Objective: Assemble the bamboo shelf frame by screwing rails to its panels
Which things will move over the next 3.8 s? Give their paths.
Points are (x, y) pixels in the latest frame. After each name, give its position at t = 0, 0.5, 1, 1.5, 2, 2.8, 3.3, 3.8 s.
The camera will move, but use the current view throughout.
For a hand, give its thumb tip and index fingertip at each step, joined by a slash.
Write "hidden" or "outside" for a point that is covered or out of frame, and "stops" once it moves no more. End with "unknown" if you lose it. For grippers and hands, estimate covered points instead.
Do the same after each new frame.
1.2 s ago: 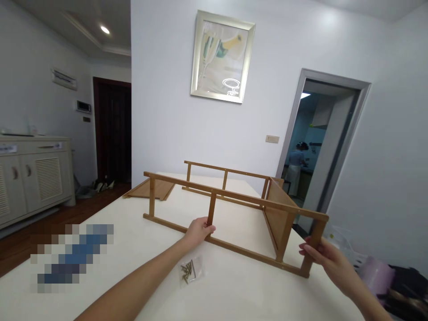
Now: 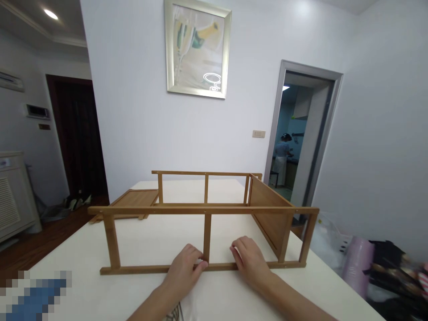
bamboo shelf frame with end panel: (215, 210) (222, 217) (228, 221) (229, 211) (230, 208) stops
left hand: (204, 260)/(203, 265) (194, 267)/(195, 268) (198, 271)/(199, 274) (199, 266)/(199, 270) (199, 266)/(198, 268) (200, 269)/(197, 270) (199, 255)/(196, 260) (181, 270)/(170, 287)
right hand: (235, 247)/(235, 250) (236, 249)/(241, 259) (246, 250)/(251, 263) (240, 242)/(244, 250) (239, 242)/(245, 250) (238, 244)/(246, 256) (238, 244)/(247, 257) (230, 268)/(241, 281)

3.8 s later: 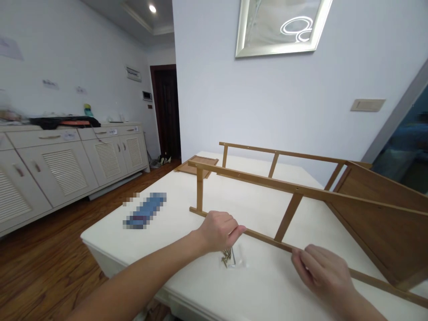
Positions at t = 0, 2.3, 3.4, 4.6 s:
bamboo shelf panel: (199, 164) (200, 162) (238, 74) (307, 164)
left hand: (241, 226)/(230, 234) (205, 165)/(203, 166) (196, 81)/(193, 92) (262, 184)/(253, 187)
right hand: (293, 249)/(306, 269) (256, 241)/(264, 260) (331, 201)/(329, 213) (343, 164)/(343, 161)

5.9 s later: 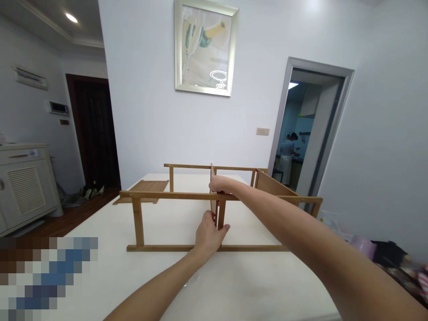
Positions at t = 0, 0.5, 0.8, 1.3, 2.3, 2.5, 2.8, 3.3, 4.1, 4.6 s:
bamboo shelf panel: (214, 201) (214, 201) (215, 201) (214, 200) (215, 191) (215, 190) (216, 191) (218, 194) (212, 192) (210, 192)
left hand: (226, 223)/(216, 217) (219, 229)/(217, 222) (221, 224)/(216, 221) (222, 222)/(214, 213) (217, 226)/(217, 219) (216, 225)/(216, 216) (216, 225)/(215, 218) (218, 226)/(216, 218) (213, 220)/(210, 216) (213, 216)/(209, 215)

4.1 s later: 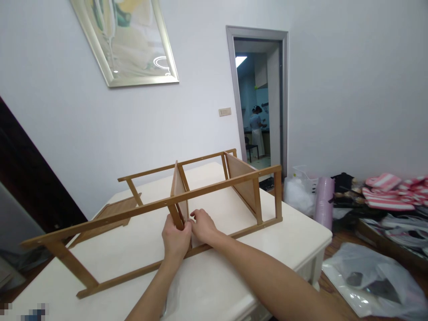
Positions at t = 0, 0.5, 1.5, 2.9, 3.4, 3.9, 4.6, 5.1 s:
right hand: (190, 218)/(191, 217) (190, 229)/(185, 217) (189, 220)/(190, 216) (190, 226)/(186, 222) (192, 228)/(191, 228) (193, 225)/(196, 228) (243, 204)/(251, 203) unknown

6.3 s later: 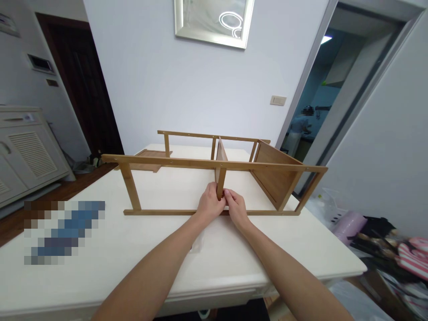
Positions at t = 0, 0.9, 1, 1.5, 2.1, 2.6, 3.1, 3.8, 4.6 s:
bamboo shelf panel: (221, 159) (219, 170) (219, 170) (219, 164) (218, 166) (219, 162) (218, 163) (219, 168) (219, 172)
left hand: (224, 192)/(220, 190) (225, 204)/(221, 192) (226, 206)/(221, 192) (224, 207)/(222, 193) (217, 209)/(215, 200) (215, 211)/(216, 199) (215, 210)/(216, 200) (216, 153)/(222, 149) (225, 154)/(226, 162)
right hand: (226, 190)/(218, 190) (223, 191)/(216, 189) (223, 191)/(217, 189) (216, 198)/(216, 191) (212, 200)/(215, 195) (217, 199)/(218, 196) (217, 200)/(217, 196) (218, 201)/(219, 199) (215, 200)/(222, 193)

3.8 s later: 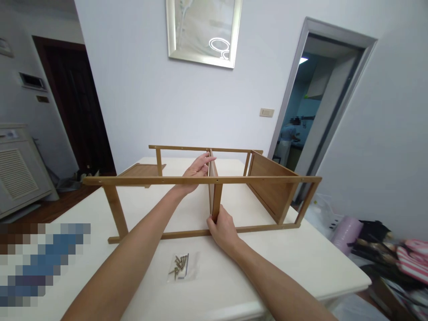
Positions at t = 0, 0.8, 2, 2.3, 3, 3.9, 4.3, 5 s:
bamboo shelf panel: (213, 183) (212, 188) (210, 192) (208, 193) (207, 193) (213, 189) stops
left hand: (209, 168)/(215, 163) (217, 169)/(218, 177) stops
right hand: (213, 217)/(213, 216) (210, 217)/(217, 209) (210, 217)/(213, 218) (209, 217)/(218, 213) (178, 270)/(173, 268) (178, 277)/(171, 276) (178, 274)/(171, 275) (213, 226)/(206, 221)

